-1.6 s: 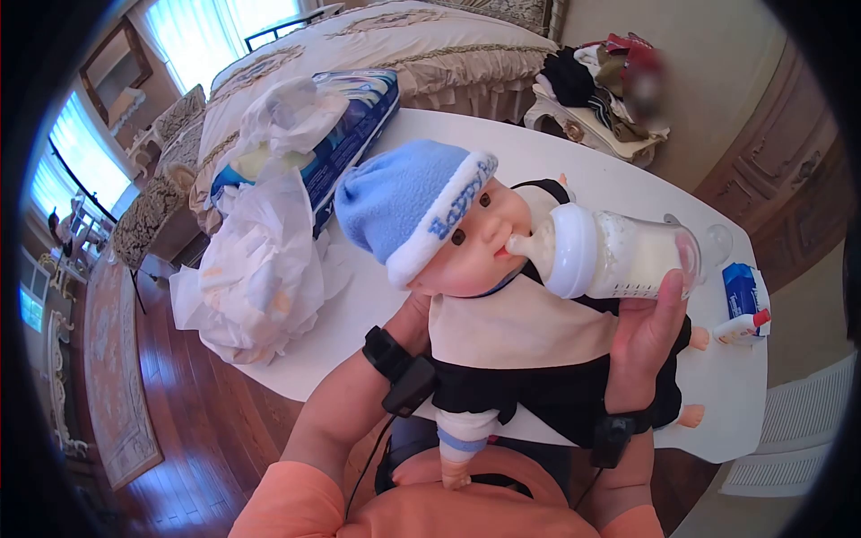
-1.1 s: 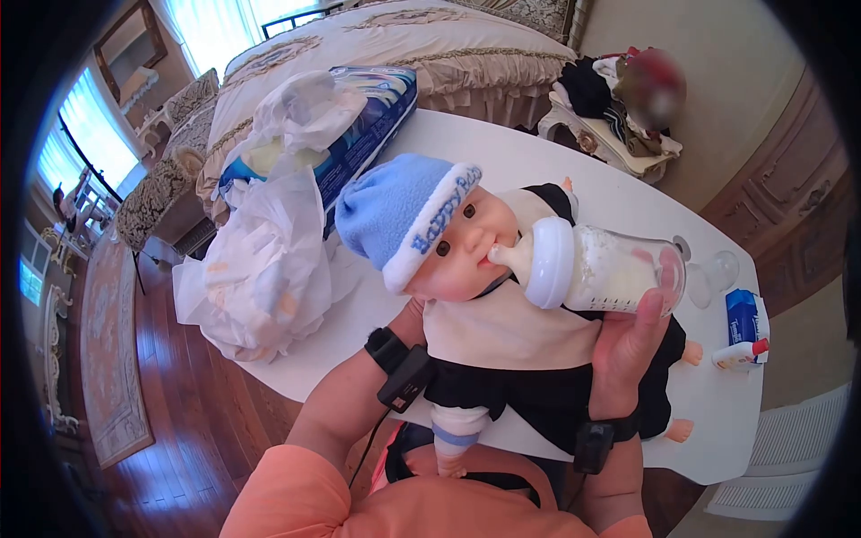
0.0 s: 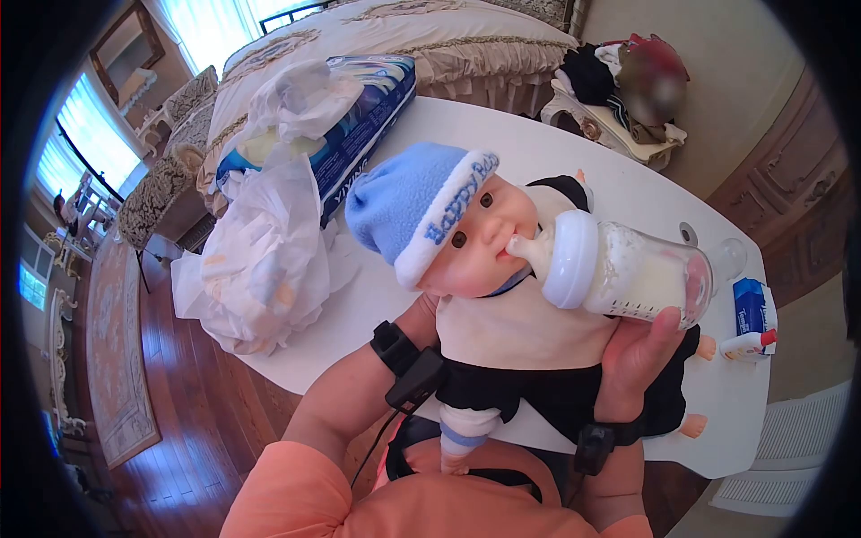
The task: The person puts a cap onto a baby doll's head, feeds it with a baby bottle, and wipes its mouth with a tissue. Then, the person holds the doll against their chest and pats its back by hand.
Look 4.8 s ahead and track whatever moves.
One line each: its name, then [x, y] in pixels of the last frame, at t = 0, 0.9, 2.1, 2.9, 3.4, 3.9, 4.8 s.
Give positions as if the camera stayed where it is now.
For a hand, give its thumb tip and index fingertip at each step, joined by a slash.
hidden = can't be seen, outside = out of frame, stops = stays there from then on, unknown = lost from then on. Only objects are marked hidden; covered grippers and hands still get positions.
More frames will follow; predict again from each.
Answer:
right hand: [678, 317]/[686, 258] [669, 311]/[682, 252] [691, 306]/[669, 251] [660, 301]/[665, 251] [668, 302]/[665, 254] [675, 303]/[672, 254] [678, 305]/[672, 252]

